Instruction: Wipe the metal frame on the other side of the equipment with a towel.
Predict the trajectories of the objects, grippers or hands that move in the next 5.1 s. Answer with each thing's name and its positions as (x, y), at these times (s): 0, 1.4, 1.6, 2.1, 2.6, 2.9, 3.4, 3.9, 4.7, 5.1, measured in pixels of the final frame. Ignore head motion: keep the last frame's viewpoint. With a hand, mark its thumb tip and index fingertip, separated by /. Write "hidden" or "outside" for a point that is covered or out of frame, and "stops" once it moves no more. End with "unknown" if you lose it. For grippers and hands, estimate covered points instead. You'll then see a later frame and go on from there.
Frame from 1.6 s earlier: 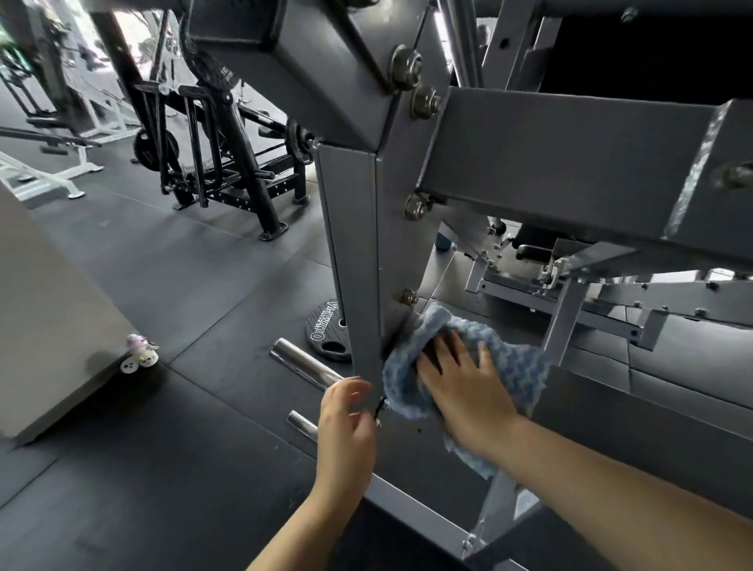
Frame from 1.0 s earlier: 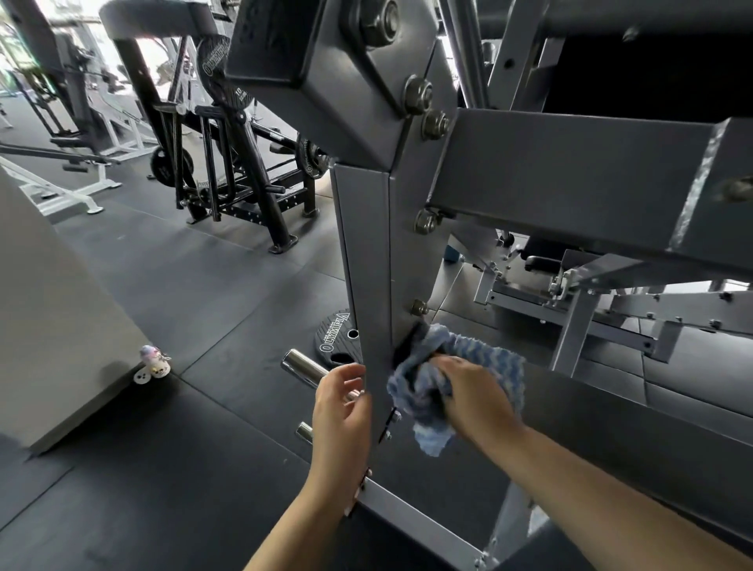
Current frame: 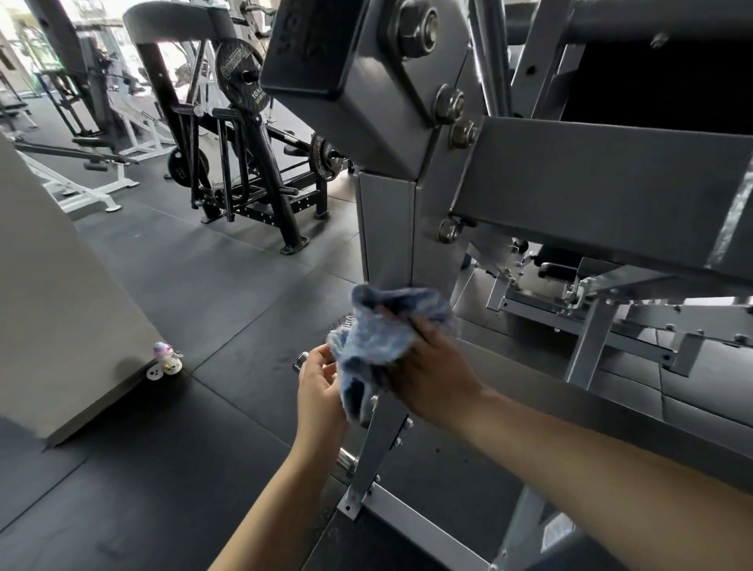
blue striped towel: (379, 336) (482, 437) (469, 410) (440, 398) (506, 403) (526, 419) (616, 458) outside outside (633, 461)
left hand: (364, 357)/(352, 343) (405, 390)/(422, 394) (381, 370)/(370, 352) (487, 391)/(479, 379) (565, 431)/(567, 374) (529, 390)/(527, 356) (651, 524)/(703, 448) outside outside (634, 492)/(607, 429)
right hand: (392, 371)/(379, 357) (550, 406)/(548, 404) (567, 341)/(562, 346) (492, 361)/(497, 333) (584, 408)/(578, 364) (633, 446)/(636, 415) outside/(734, 520) outside outside (653, 469)/(653, 412)

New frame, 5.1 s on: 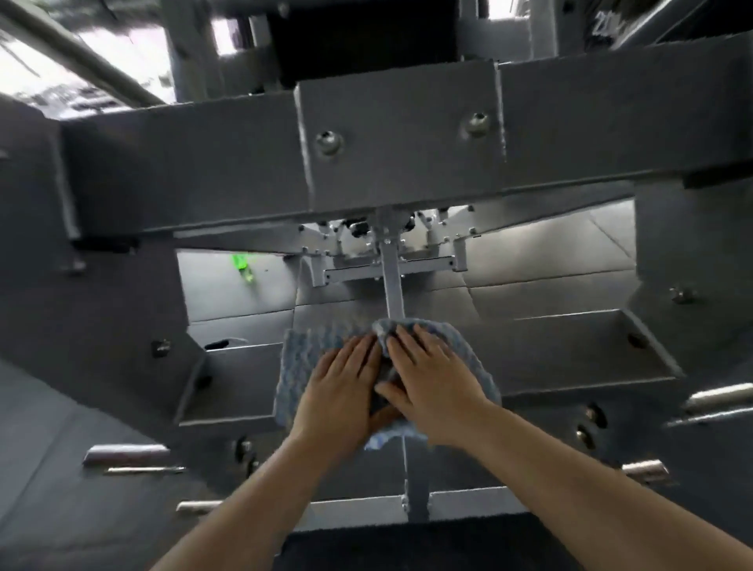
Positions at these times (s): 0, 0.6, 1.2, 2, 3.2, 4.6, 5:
blue striped towel: (382, 377) (256, 410) (254, 414) (291, 387) (423, 381) (330, 386) (242, 399)
left hand: (391, 400)/(370, 359) (239, 450)/(249, 431) (221, 417)/(244, 403) (256, 340)/(244, 340) (405, 334)/(401, 350) (320, 439)/(313, 375) (227, 420)/(219, 389)
right hand: (376, 382)/(385, 329) (243, 427)/(185, 395) (216, 415)/(206, 365) (255, 343)/(255, 361) (428, 333)/(430, 335) (357, 422)/(340, 370) (254, 406)/(242, 384)

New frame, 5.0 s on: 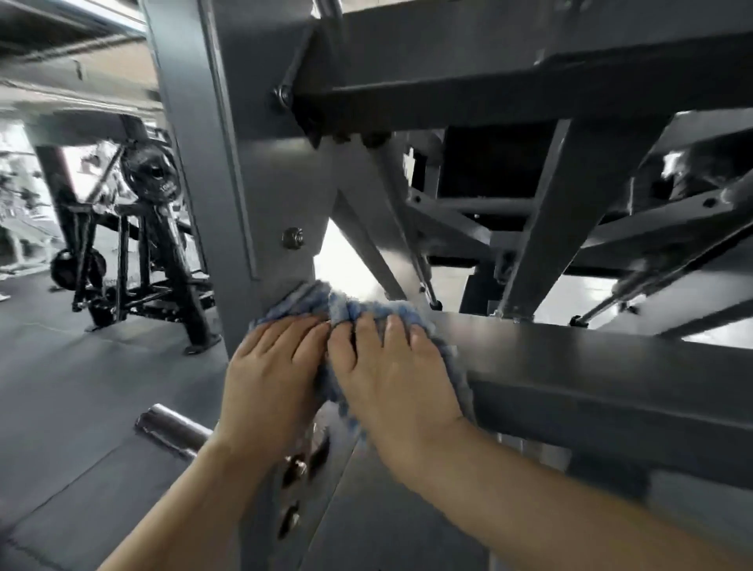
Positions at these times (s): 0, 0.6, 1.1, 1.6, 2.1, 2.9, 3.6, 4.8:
blue striped towel: (351, 347) (540, 450) outside outside outside (653, 460) (530, 439) (388, 374)
left hand: (322, 369)/(328, 330) (580, 463)/(515, 348) outside outside outside (683, 469)/outside (479, 454)/(438, 389) (298, 349)/(335, 314)
right hand: (365, 353)/(359, 324) (577, 413)/(576, 344) outside outside outside outside (524, 421)/(543, 353) (307, 348)/(329, 301)

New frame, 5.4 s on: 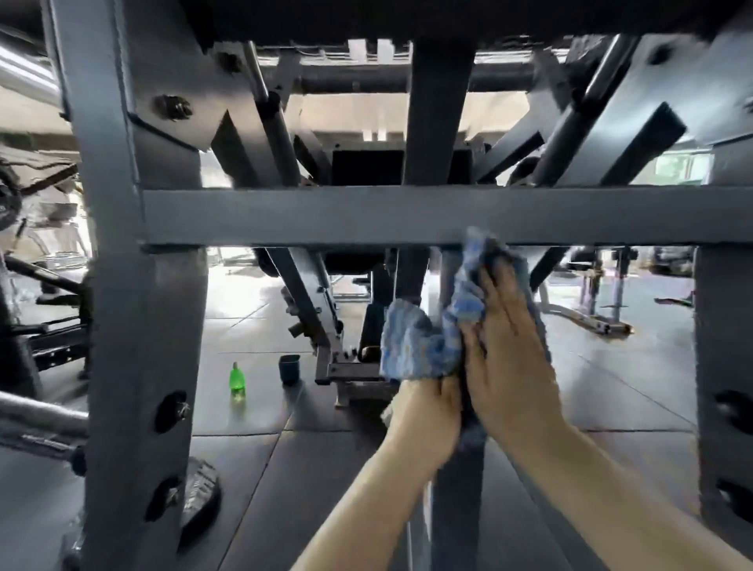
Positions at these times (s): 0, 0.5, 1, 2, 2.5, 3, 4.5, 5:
blue striped towel: (456, 327) (463, 355) (458, 396) outside (466, 364) (454, 531) (450, 560) outside
left hand: (445, 359)/(451, 366) (461, 293)/(469, 287) (464, 341)/(460, 330) outside (453, 290)/(465, 292) (432, 443)/(469, 462) (447, 516)/(437, 500) outside
right hand: (462, 314)/(468, 269) (470, 293)/(457, 281) (472, 343)/(461, 328) outside/(451, 560) (460, 299)/(463, 285) (455, 485)/(452, 433) (446, 520)/(445, 497) outside

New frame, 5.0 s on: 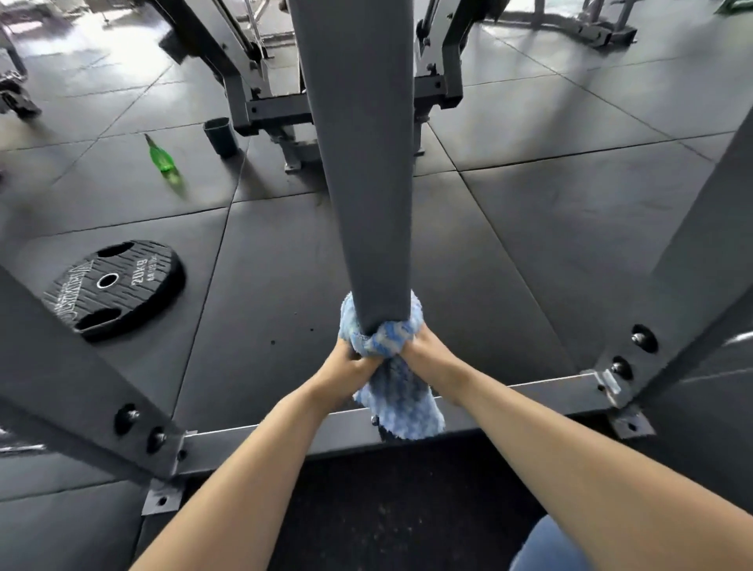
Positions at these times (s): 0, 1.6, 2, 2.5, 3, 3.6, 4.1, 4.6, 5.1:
blue striped towel: (388, 363) (391, 408) (400, 444) (401, 459) (394, 442) (383, 437) (387, 451) (474, 378) (450, 421)
left hand: (394, 341)/(389, 323) (397, 415)/(401, 411) (385, 446)/(357, 403) (387, 458)/(381, 428) (390, 428)/(382, 401) (366, 435)/(358, 390) (386, 445)/(390, 436) (455, 418)/(462, 385) (441, 448)/(441, 439)
right hand: (375, 338)/(376, 308) (408, 409)/(403, 409) (429, 430)/(424, 415) (419, 466)/(406, 458) (410, 445)/(399, 416) (413, 435)/(412, 426) (410, 439)/(401, 421) (476, 361)/(468, 349) (445, 410)/(450, 398)

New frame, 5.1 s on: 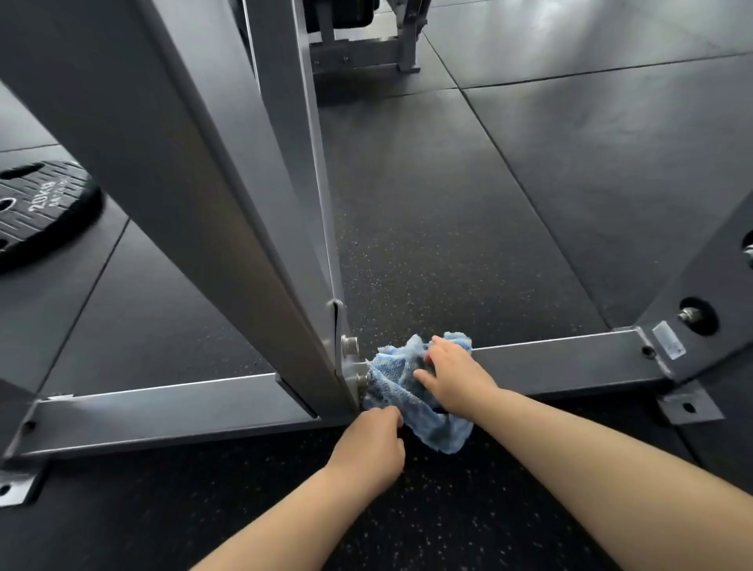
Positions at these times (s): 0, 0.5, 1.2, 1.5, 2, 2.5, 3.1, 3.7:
blue striped towel: (418, 389) (402, 372) (445, 379) (527, 373) (599, 361) (567, 370) (606, 368) outside
left hand: (397, 428)/(400, 415) (389, 410)/(396, 402) (418, 379)/(413, 337) (494, 403)/(502, 353) (575, 385)/(581, 334) (545, 371)/(545, 341) (611, 388)/(607, 347) outside
right hand: (410, 374)/(421, 357) (376, 407)/(358, 350) (410, 398)/(402, 345) (523, 391)/(502, 340) (591, 384)/(596, 322) (548, 388)/(536, 326) (651, 405)/(624, 386) outside

